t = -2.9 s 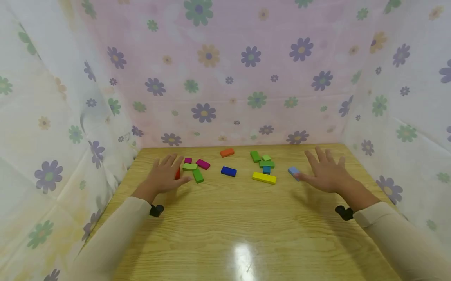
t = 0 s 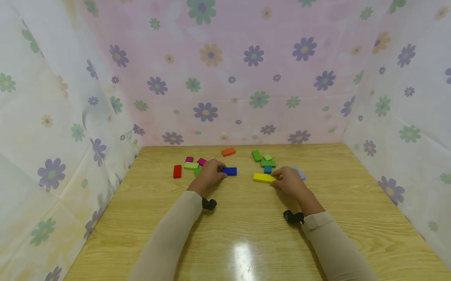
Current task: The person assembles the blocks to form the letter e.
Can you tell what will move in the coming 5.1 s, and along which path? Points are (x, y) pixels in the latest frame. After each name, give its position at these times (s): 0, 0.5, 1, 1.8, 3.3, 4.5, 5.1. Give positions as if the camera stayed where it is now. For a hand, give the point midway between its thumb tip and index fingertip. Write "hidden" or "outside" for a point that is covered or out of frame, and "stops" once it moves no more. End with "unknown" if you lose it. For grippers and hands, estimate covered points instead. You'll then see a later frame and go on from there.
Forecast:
dark blue block: (229, 171) (227, 178) (227, 186) (228, 194) stops
long yellow block: (265, 178) (261, 179) (257, 184) (254, 192) (252, 196) stops
left hand: (231, 173) (228, 180) (228, 189) (229, 197) stops
right hand: (275, 179) (271, 180) (267, 186) (265, 194) (263, 198) stops

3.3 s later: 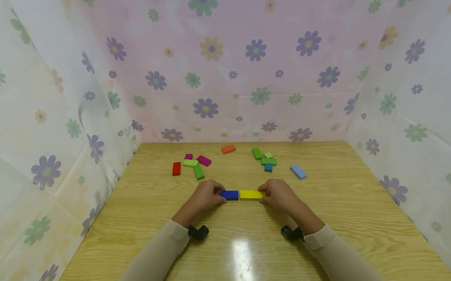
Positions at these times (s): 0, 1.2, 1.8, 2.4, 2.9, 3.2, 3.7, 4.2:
right hand: (264, 196) (262, 197) (261, 198) (265, 197) (268, 195) (268, 196) (269, 189) (297, 164)

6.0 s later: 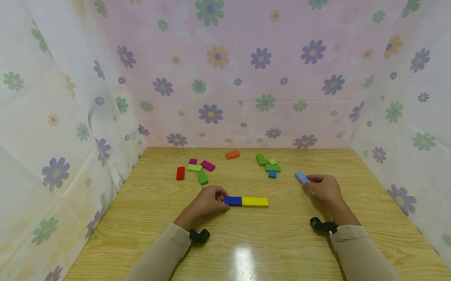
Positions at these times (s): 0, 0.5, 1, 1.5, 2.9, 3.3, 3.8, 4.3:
light blue block: (303, 179) (299, 177) (291, 176) (280, 179) (267, 189) stops
right hand: (310, 181) (306, 178) (298, 178) (287, 182) (273, 193) stops

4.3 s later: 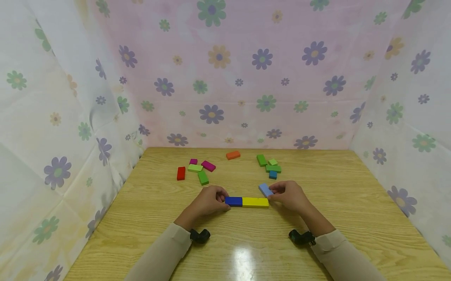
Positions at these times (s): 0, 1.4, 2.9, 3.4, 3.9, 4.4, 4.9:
right hand: (273, 195) (275, 184) (281, 171) (285, 168) (286, 171) stops

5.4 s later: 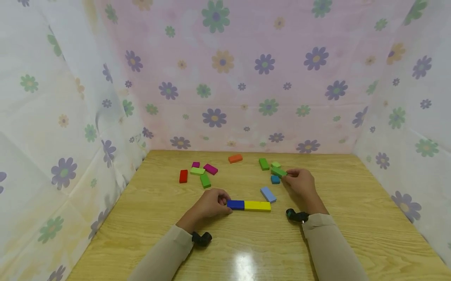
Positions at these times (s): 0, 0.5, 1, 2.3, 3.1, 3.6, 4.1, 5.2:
green block: (279, 172) (274, 170) (265, 171) (255, 182) stops
right hand: (290, 175) (284, 174) (275, 175) (265, 184) stops

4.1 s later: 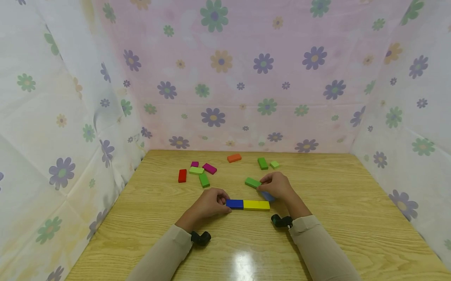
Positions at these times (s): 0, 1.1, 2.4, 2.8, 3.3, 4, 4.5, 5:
right hand: (263, 187) (263, 186) (267, 169) (267, 172) (271, 173) (272, 172) (268, 167) (264, 168)

